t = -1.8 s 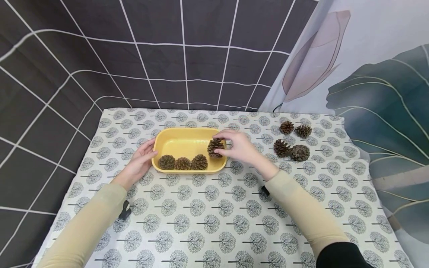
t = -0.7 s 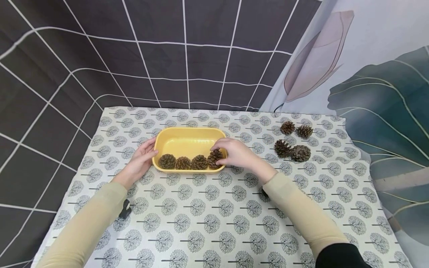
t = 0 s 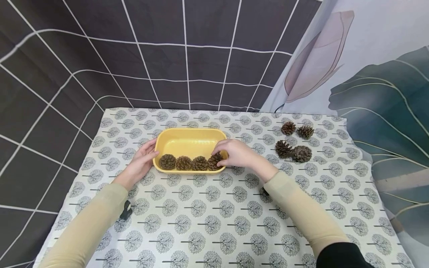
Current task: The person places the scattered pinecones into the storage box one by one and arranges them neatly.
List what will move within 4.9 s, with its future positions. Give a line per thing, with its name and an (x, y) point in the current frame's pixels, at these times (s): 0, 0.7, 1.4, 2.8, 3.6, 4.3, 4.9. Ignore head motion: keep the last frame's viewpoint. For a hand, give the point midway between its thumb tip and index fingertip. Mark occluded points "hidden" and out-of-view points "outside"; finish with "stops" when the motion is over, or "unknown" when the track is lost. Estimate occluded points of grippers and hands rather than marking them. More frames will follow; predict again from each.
right hand: (217, 160) (218, 156) (243, 142) (284, 141) (283, 144) (279, 146) (276, 146)

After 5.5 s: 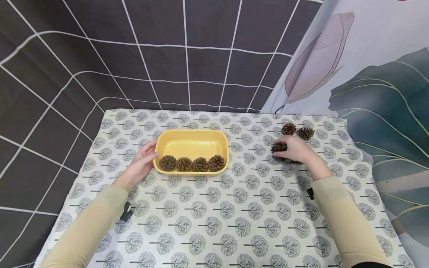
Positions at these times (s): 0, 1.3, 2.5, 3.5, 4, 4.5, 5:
brown pinecone: (279, 149) (246, 132) (202, 140) (177, 147) (171, 146) stops
right hand: (276, 148) (251, 126) (204, 135) (176, 144) (171, 143) stops

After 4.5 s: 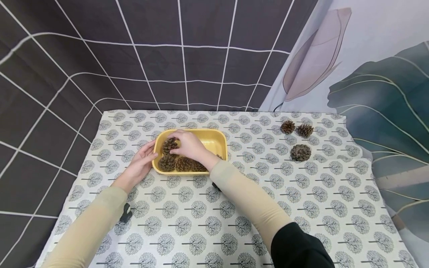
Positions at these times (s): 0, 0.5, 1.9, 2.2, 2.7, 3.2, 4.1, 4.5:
right hand: (170, 145) (171, 142) (206, 134) (227, 133) (250, 133) (272, 137) (308, 148) (315, 152)

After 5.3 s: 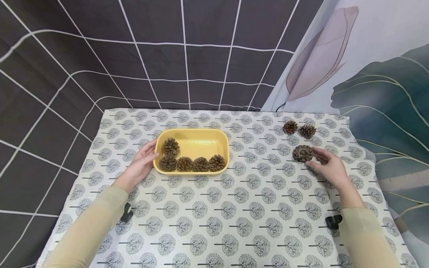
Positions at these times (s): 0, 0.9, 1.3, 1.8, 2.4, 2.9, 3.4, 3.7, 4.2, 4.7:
brown pinecone: (302, 153) (303, 153) (301, 152) (291, 149) (271, 149) (253, 149) (238, 147) (229, 145) (211, 144) (198, 145)
right hand: (313, 154) (312, 153) (310, 151) (300, 147) (279, 146) (260, 146) (245, 144) (235, 143) (216, 142) (202, 142)

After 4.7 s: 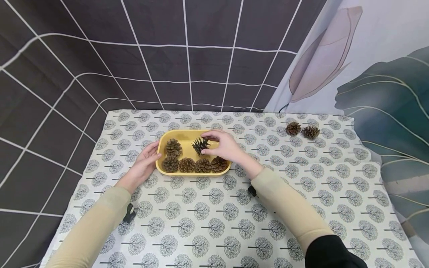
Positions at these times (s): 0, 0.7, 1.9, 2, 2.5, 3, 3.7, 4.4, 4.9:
brown pinecone: (200, 146) (194, 147) (189, 149) stops
right hand: (204, 143) (196, 145) (187, 148) (187, 148) (190, 146) (205, 141) (232, 134) (258, 130) (272, 127)

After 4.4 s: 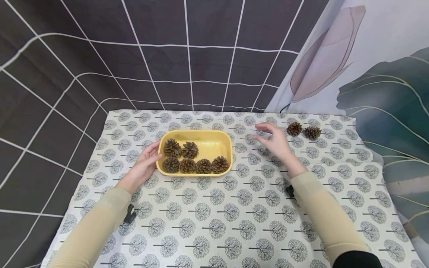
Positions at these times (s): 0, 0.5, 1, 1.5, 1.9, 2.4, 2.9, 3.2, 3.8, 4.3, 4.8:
brown pinecone: (294, 129) (294, 129) (294, 129) (294, 129) (296, 129) (296, 129) (296, 128) (295, 129) (288, 129) (270, 129) (253, 133)
right hand: (259, 131) (273, 128) (286, 123) (296, 121) (298, 124) (299, 125) (298, 125) (298, 125) (289, 125) (273, 126) (255, 131)

